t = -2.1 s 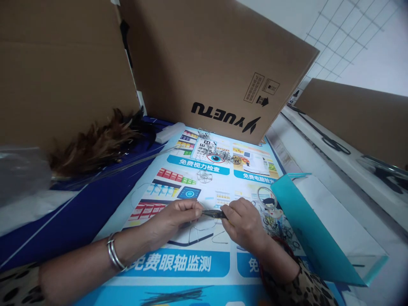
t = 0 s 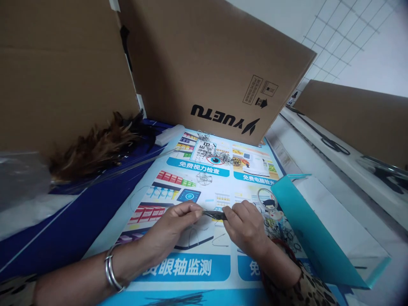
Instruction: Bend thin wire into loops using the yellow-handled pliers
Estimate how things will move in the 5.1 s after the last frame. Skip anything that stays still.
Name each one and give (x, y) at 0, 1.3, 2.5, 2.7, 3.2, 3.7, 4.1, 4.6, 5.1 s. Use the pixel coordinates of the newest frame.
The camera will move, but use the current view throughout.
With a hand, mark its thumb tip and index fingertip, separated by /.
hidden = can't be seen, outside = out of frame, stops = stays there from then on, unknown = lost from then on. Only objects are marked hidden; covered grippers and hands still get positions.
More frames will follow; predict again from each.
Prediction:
yellow-handled pliers: (221, 216) (222, 211) (229, 208) (229, 208) (234, 205) (229, 215) stops
right hand: (226, 217)/(224, 209) (211, 228)/(221, 210) (218, 224)/(226, 206) (219, 223)/(225, 206) (229, 209)/(230, 205) (228, 220)/(233, 217) (224, 220)/(230, 217) stops

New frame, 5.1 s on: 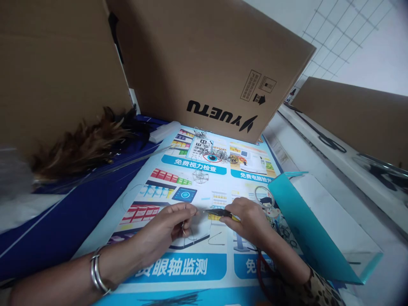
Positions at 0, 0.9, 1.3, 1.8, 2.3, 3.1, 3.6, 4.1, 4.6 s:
yellow-handled pliers: (223, 212) (226, 212) (222, 215) (219, 216) (216, 215) (214, 216) stops
thin silver wire: (202, 212) (207, 209) (204, 212) (202, 213) (200, 212) (198, 213) (197, 216) stops
left hand: (196, 209)/(195, 216) (199, 212)/(205, 210) (200, 215)/(202, 213) (200, 217)/(204, 217) (200, 216)/(203, 218) (197, 214)/(199, 217) (196, 215)/(197, 218) (195, 215)/(196, 219) (195, 214)/(195, 220)
right hand: (223, 219)/(226, 213) (224, 220)/(227, 219) (220, 222)/(222, 221) (215, 224)/(221, 225) (212, 221)/(216, 225) (210, 222)/(213, 225) (213, 222)/(215, 217) stops

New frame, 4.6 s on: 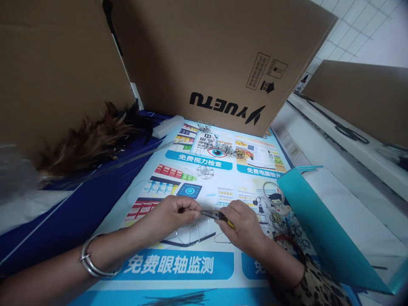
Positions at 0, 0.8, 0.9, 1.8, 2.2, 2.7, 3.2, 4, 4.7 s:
yellow-handled pliers: (219, 215) (219, 215) (219, 215) (218, 217) (220, 215) (222, 212) (224, 234) (218, 236) (232, 211)
left hand: (200, 212)/(200, 218) (197, 213)/(197, 219) (198, 214)/(195, 220) (198, 214)/(193, 221) (200, 213)/(198, 218) (198, 203)/(196, 208) (195, 197)/(194, 200) (194, 196)/(194, 197) (197, 200)/(197, 202)
right hand: (219, 221)/(221, 216) (218, 221)/(220, 216) (218, 221)/(220, 216) (217, 222)/(218, 216) (218, 222)/(218, 216) (221, 219)/(224, 217) (227, 240)/(234, 233) (220, 241)/(226, 236) (235, 214)/(240, 214)

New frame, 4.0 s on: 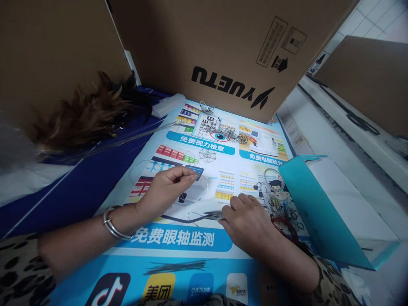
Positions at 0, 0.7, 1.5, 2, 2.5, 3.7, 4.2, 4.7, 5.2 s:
yellow-handled pliers: (220, 215) (234, 193) (230, 193) (225, 202) (230, 193) (225, 195) (226, 195) stops
thin silver wire: (201, 196) (206, 192) (209, 197) (211, 204) (210, 195) (210, 195) (209, 194) (210, 196) (209, 193)
left hand: (197, 177)/(197, 178) (201, 181)/(200, 183) (206, 197)/(203, 205) (208, 208)/(205, 216) (209, 193)/(208, 195) (210, 199)/(209, 200) (210, 198)/(210, 201) (209, 196)/(208, 200) (206, 191)/(206, 198)
right hand: (222, 220)/(227, 216) (237, 197)/(241, 197) (227, 200)/(230, 200) (222, 210)/(226, 212) (227, 198)/(229, 195) stops

